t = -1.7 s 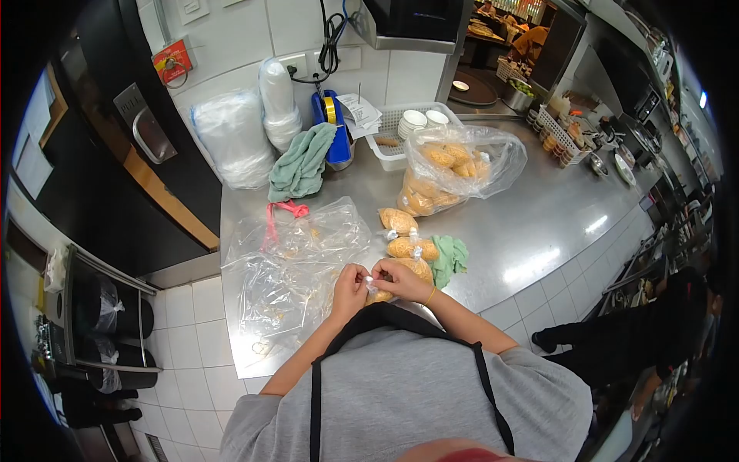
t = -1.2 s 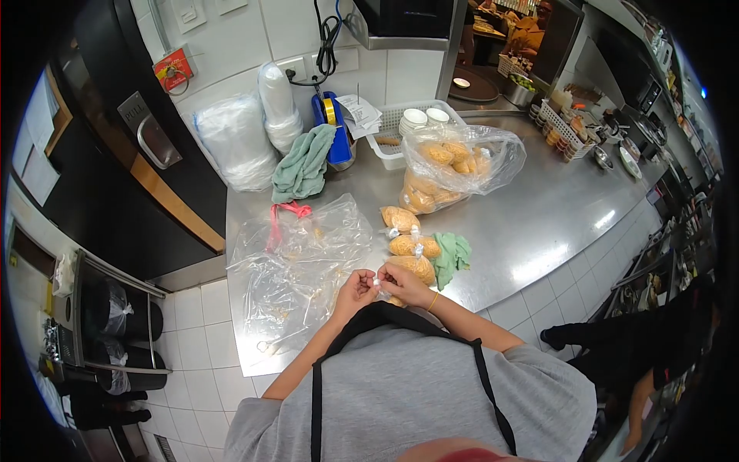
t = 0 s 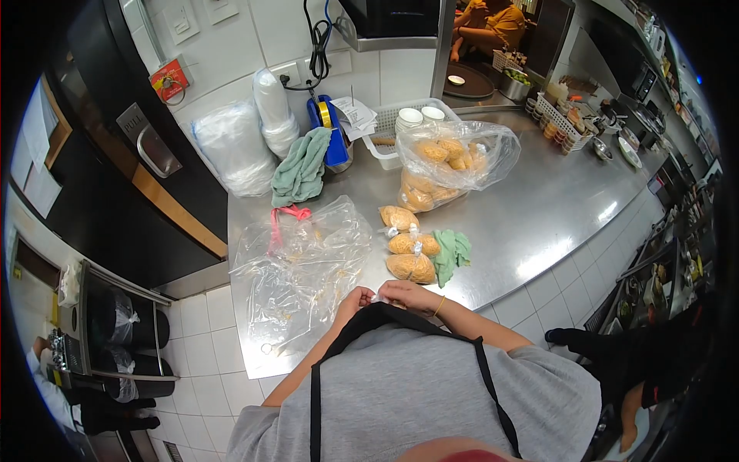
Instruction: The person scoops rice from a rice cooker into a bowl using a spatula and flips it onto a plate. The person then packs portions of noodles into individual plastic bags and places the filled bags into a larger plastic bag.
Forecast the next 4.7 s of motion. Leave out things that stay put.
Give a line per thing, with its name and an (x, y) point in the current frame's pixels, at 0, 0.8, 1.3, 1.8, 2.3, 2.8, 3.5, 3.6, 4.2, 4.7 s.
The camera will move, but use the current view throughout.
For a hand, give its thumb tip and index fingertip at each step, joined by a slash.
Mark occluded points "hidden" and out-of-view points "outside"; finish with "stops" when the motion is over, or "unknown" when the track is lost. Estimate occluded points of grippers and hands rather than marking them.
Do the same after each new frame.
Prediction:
small knotted bag of noodles: hidden hidden hidden (387, 307) (453, 216) (474, 146) (460, 160) (457, 164) hidden hidden
small knotted bag of noodles: (413, 244) (413, 244) (413, 244) (413, 244) (413, 244) (413, 244) (413, 244) (413, 244) (412, 256) (471, 205)
left hand: (376, 306)/(371, 296) (375, 303)/(371, 298) (378, 303)/(373, 298) (368, 311)/(365, 296) (432, 246)/(424, 213) (458, 156)/(458, 141) (464, 162)/(463, 146) (471, 152)/(472, 143) (466, 153)/(461, 142) (467, 162)/(463, 146)
right hand: (382, 295)/(380, 298) (380, 303)/(380, 303) (379, 303)/(381, 305) (381, 316)/(378, 303) (451, 217)/(456, 199) (482, 149)/(488, 131) (465, 163)/(463, 154) (465, 164)/(462, 156) (410, 253)/(413, 233) (474, 201)/(468, 184)

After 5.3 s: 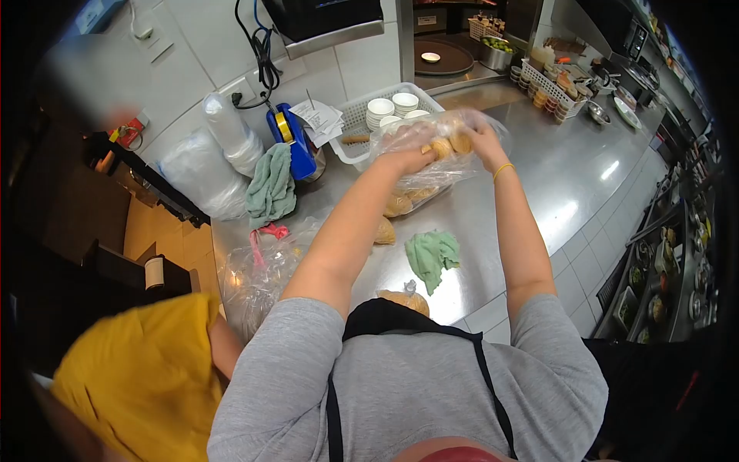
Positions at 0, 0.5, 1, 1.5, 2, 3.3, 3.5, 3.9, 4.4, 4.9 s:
small knotted bag of noodles: (404, 303) (404, 303) (404, 303) (402, 291) (423, 275) (402, 144) (393, 150) (391, 151) hidden hidden
left hand: (437, 155)/(433, 129) (439, 157)/(435, 132) (441, 159)/(436, 134) (425, 134)/(427, 130) (402, 181)/(411, 148) (387, 154)/(378, 136) (387, 165)/(375, 144) (379, 157)/(367, 132) (383, 131)/(382, 98) (457, 136)/(464, 121)
right hand: (455, 133)/(453, 131) (458, 136)/(456, 124) (463, 151)/(461, 142) (405, 312)/(385, 288) (426, 281)/(418, 253) (404, 155)/(403, 134) (396, 144)/(396, 130) (394, 139)/(392, 132) (429, 124)/(433, 114) (482, 89)/(479, 88)

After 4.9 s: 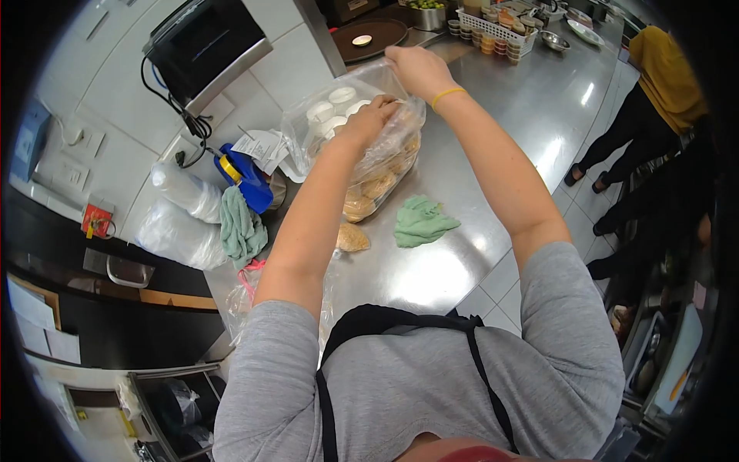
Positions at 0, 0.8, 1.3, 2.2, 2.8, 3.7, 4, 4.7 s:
small knotted bag of noodles: (351, 238) (351, 238) (351, 238) (351, 238) (335, 240) (343, 127) (351, 130) hidden
large clear plastic bag of noodle portions: (368, 147) (356, 142) (353, 152) (348, 152) (366, 165) (354, 161) (350, 159) (358, 149)
left hand: (393, 120)/(397, 101) (336, 146)/(335, 128) (300, 133)/(299, 132) (293, 122)/(283, 120) (324, 184)/(316, 170) (304, 140)/(289, 91) (300, 131)/(278, 83) (347, 152)/(317, 125)
right hand: (396, 62)/(394, 62) (351, 16)/(364, 13) (320, 156)/(308, 147) (308, 122)/(305, 114) (341, 271)/(332, 251) (328, 126)/(320, 99) (333, 120)/(337, 109) (415, 116)/(397, 84)

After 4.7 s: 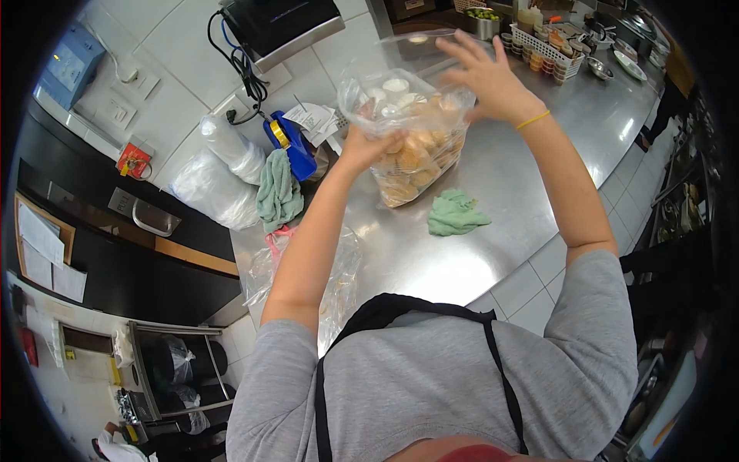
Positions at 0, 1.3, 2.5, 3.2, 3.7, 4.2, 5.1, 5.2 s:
large clear plastic bag of noodle portions: (411, 132) (409, 138) (399, 139) (382, 230) (363, 263) (357, 270) (362, 260) (363, 257)
left hand: (401, 131)/(375, 103) (363, 98)/(380, 111) (305, 82)/(324, 97) (287, 185)/(308, 188) (290, 206)/(301, 192) (303, 221)/(313, 196) (324, 245)/(329, 218) (324, 242)/(333, 216)
right hand: (468, 109)/(456, 78) (401, 152)/(405, 151) (439, 30)/(427, 35) (435, 130)/(434, 136) (325, 185)/(330, 180) (353, 248)/(337, 222) (361, 266)/(338, 249) (360, 261)/(338, 248)

